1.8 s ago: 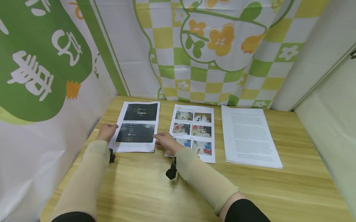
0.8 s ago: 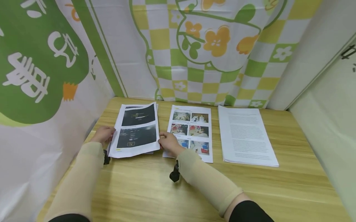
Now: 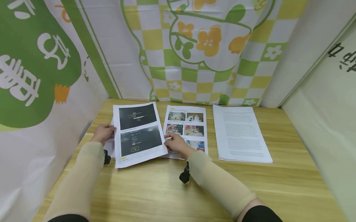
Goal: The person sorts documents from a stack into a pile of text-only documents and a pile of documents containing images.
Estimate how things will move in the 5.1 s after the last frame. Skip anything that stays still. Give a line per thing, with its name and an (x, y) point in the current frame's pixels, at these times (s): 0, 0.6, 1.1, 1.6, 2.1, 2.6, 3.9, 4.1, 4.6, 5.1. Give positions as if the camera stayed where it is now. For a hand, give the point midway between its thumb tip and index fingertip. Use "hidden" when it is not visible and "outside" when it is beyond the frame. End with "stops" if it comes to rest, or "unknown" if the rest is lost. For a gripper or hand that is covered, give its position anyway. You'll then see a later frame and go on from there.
sheet with two dark screenshots: (139, 131) (148, 126) (159, 125) (173, 126) (184, 129) stops
left hand: (119, 128) (128, 121) (139, 119) (154, 119) (165, 119) (169, 119) (169, 123) (169, 123) (153, 116) (133, 114)
right hand: (166, 141) (176, 141) (187, 139) (200, 143) (209, 145) (212, 146) (212, 147) (211, 146) (195, 138) (179, 137)

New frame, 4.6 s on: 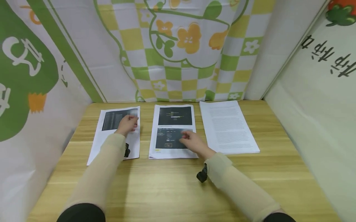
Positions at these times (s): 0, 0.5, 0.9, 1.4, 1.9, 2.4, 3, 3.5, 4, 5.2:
sheet with one dark screenshot and blank lower half: (115, 133) (115, 133) (115, 133) (115, 133) (115, 133) (115, 133) (120, 136) (120, 135) (119, 139) (127, 133)
left hand: (140, 117) (119, 117) (107, 123) (93, 129) (94, 129) (95, 131) (98, 135) (102, 138) (105, 139) (109, 128)
right hand: (183, 136) (167, 136) (157, 137) (144, 142) (140, 142) (140, 142) (141, 142) (145, 139) (145, 144) (158, 144)

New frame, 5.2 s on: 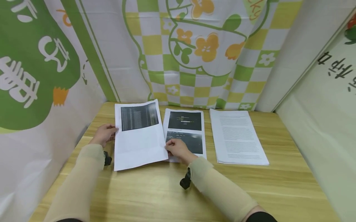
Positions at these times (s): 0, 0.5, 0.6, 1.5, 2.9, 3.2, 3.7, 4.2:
sheet with one dark screenshot and blank lower half: (140, 133) (151, 125) (152, 126) (165, 130) (182, 134) stops
left hand: (122, 127) (133, 128) (134, 129) (147, 131) (163, 132) stops
right hand: (168, 146) (176, 141) (177, 142) (190, 145) (207, 147) stops

